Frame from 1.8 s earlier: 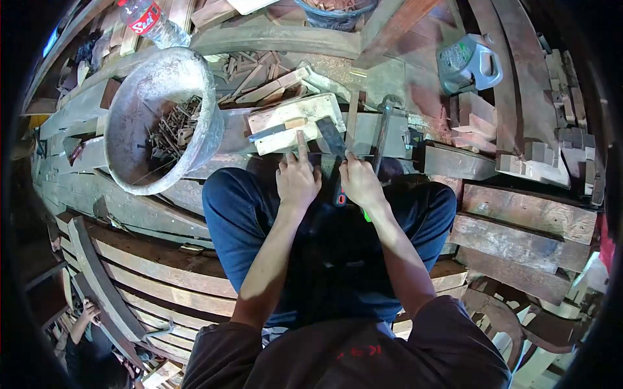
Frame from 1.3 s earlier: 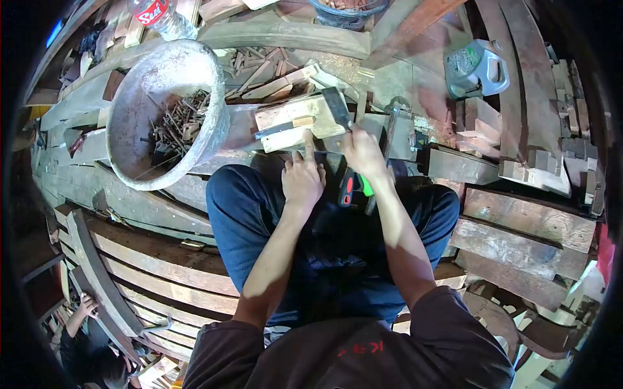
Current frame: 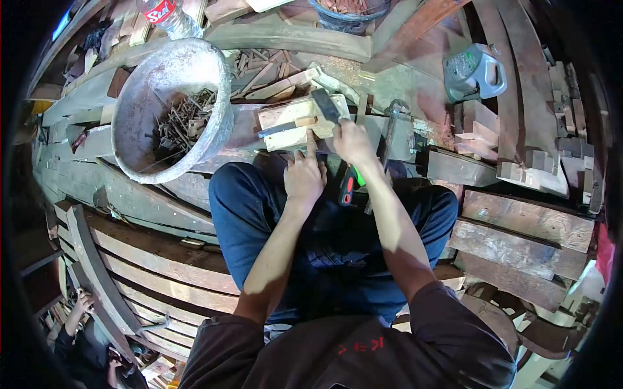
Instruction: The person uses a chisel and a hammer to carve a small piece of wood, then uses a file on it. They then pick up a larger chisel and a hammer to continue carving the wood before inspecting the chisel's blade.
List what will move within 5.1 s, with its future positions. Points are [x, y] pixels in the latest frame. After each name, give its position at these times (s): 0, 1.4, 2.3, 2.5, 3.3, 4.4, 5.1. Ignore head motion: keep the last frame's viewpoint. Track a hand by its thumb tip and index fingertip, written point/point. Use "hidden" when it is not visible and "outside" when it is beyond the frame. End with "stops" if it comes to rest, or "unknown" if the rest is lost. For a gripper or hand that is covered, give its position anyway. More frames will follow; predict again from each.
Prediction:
wide chisel with green handle: [338, 124] [347, 119] [487, 225] [514, 229] [511, 216] [509, 218] [505, 219]
right hand: [338, 126]/[341, 129] [349, 126]/[348, 123] [481, 228]/[485, 222] [514, 227]/[512, 228] [509, 211]/[506, 214] [510, 214]/[503, 219] [503, 223]/[499, 226]

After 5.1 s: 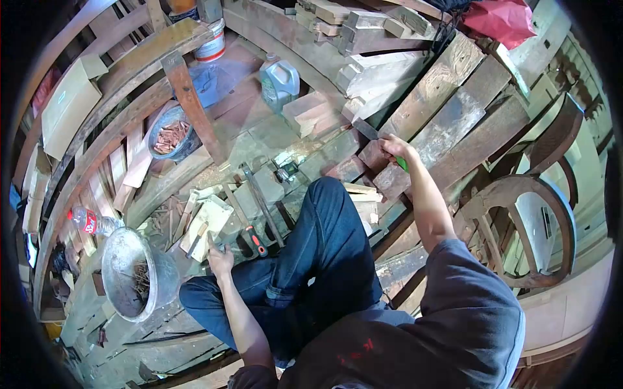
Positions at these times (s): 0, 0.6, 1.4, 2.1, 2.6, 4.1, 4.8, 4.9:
wide chisel with green handle: [379, 140] [359, 162] [354, 169] [313, 215] [315, 214] [321, 205] [359, 174] [368, 166]
left hand: [226, 245]/[206, 231] [226, 247]/[206, 233] [214, 233]/[207, 226] [231, 253]/[234, 249] [243, 253]/[241, 248] [238, 240]/[239, 234] [260, 207]/[261, 196] [266, 191]/[270, 182]
right hand: [380, 144]/[381, 150] [362, 178]/[363, 181] [365, 190]/[365, 176] [343, 222]/[330, 206] [345, 222]/[332, 205] [350, 212]/[341, 198] [377, 184]/[373, 170] [383, 179]/[381, 165]

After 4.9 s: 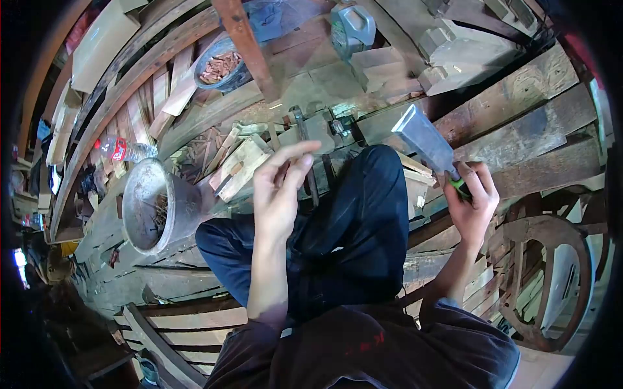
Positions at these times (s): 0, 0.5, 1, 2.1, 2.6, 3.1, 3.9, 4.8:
wide chisel with green handle: [440, 159] [471, 154] [469, 156] [479, 165] [475, 164] [465, 165] [489, 187] [491, 186]
left hand: [309, 157]/[316, 145] [349, 83]/[351, 85] [366, 80]/[364, 87] [288, 76]/[412, 99] [280, 82]/[396, 102] [328, 145]/[326, 153] [415, 147]/[422, 152] [415, 146]/[423, 151]
right hand: [452, 180]/[457, 164] [475, 174]/[481, 159] [476, 177]/[482, 163] [481, 190]/[489, 174] [478, 186]/[486, 175] [461, 172]/[457, 179] [491, 186]/[481, 193] [493, 182]/[484, 187]

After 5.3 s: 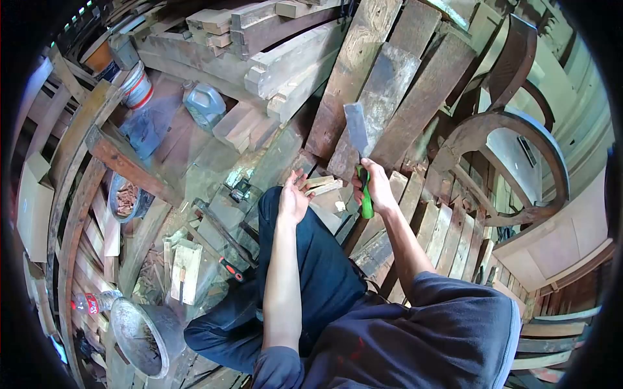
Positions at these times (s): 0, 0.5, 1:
wide chisel with green handle: [361, 156] [354, 149] [396, 132]
right hand: [364, 160]/[358, 171] [361, 164]/[353, 168] [393, 144]/[402, 133]

